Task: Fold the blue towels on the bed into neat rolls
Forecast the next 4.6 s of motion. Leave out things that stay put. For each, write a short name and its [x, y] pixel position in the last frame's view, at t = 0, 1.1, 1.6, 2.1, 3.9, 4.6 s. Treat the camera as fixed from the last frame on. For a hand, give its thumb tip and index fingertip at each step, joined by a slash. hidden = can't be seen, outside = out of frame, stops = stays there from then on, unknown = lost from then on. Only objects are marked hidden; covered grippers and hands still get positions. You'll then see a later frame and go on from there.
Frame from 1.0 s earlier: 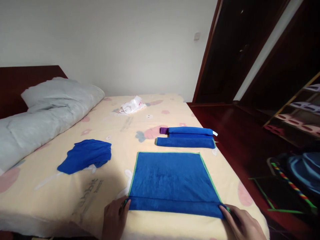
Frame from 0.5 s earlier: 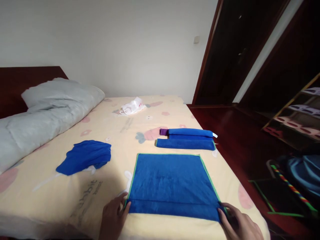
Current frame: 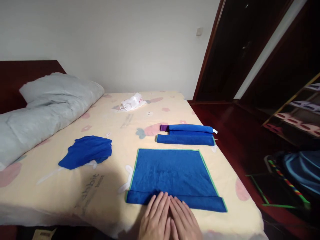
blue towel with green trim: [173, 179] [172, 179] [171, 173] [171, 174] [170, 168] [170, 172]
left hand: [163, 216]/[170, 202] [129, 200]/[134, 194] [130, 186]/[131, 180] [131, 183]/[131, 181] unknown
right hand: [178, 219]/[169, 203] [220, 206]/[215, 196] [219, 191]/[215, 189] [217, 190]/[214, 182] [211, 177]/[208, 176] [194, 189]/[191, 176]

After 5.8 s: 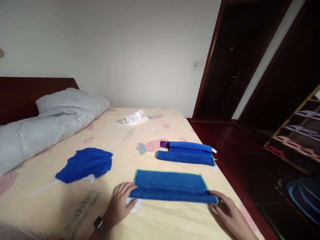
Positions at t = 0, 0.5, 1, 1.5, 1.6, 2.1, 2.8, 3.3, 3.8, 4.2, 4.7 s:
blue towel with green trim: [171, 186] [171, 190] [171, 189] [172, 189] [171, 190] [172, 191] [172, 184] [169, 181] [171, 180] [171, 178] [169, 171]
left hand: [134, 197]/[138, 188] [145, 205]/[153, 191] [146, 194]/[152, 182] [164, 191]/[166, 178] [158, 185]/[159, 173] [138, 199]/[144, 188] [133, 187]/[135, 183] [138, 182]/[138, 175] [152, 194]/[156, 178] [137, 181]/[141, 176] [140, 166]/[140, 162]
right hand: [213, 203]/[209, 193] [203, 216]/[196, 196] [192, 200]/[187, 185] [172, 195]/[168, 180] [176, 190]/[173, 177] [209, 208]/[203, 195] [211, 197]/[208, 195] [205, 188]/[206, 180] [195, 196]/[189, 181] [206, 187]/[201, 180] [200, 172]/[201, 169]

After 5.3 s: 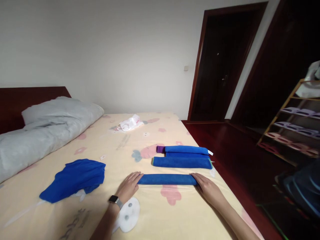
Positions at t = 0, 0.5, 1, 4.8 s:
blue towel with green trim: [167, 179] [183, 152] [183, 155] [182, 159]
large royal blue towel: [75, 179] [75, 179] [75, 179] [185, 231]
left hand: [134, 184]/[144, 174] [149, 158]/[156, 152] [152, 160]/[160, 152] outside
right hand: [199, 183]/[192, 174] [215, 157]/[208, 147] [212, 162]/[206, 154] [218, 236]/[206, 216]

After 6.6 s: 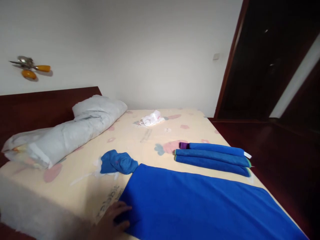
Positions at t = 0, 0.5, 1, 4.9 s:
large royal blue towel: [200, 205] [196, 203] [196, 205] [201, 218]
small crumpled blue towel: [118, 163] [111, 152] [90, 163] [90, 163]
left hand: [125, 219]/[132, 207] [105, 154]/[101, 151] [144, 167]/[142, 167] outside

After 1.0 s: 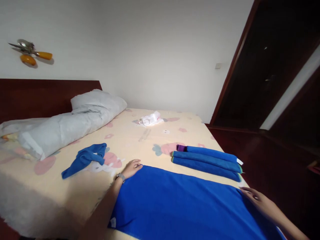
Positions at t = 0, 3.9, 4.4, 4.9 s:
large royal blue towel: [189, 205] [196, 216] [191, 210] [189, 214]
left hand: [142, 166]/[139, 165] outside unknown

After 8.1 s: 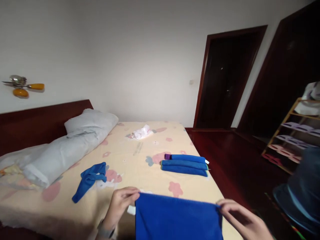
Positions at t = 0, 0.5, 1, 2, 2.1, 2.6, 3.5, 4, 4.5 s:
large royal blue towel: [178, 221] [171, 203] [171, 203] [169, 201] stops
left hand: [139, 193]/[140, 192] [154, 170]/[153, 171] [155, 219]/[156, 214] [145, 229]/[149, 226] [146, 224]/[148, 223] [146, 217]/[146, 213] outside/[176, 228] [157, 234]/[160, 218] [148, 227]/[154, 217]
right hand: [222, 211]/[222, 212] [185, 173]/[184, 175] [197, 229]/[192, 225] [198, 235]/[194, 233] [197, 229]/[196, 231] [196, 220]/[195, 222] [184, 239]/[177, 224] [188, 239]/[182, 223] [198, 233]/[190, 222]

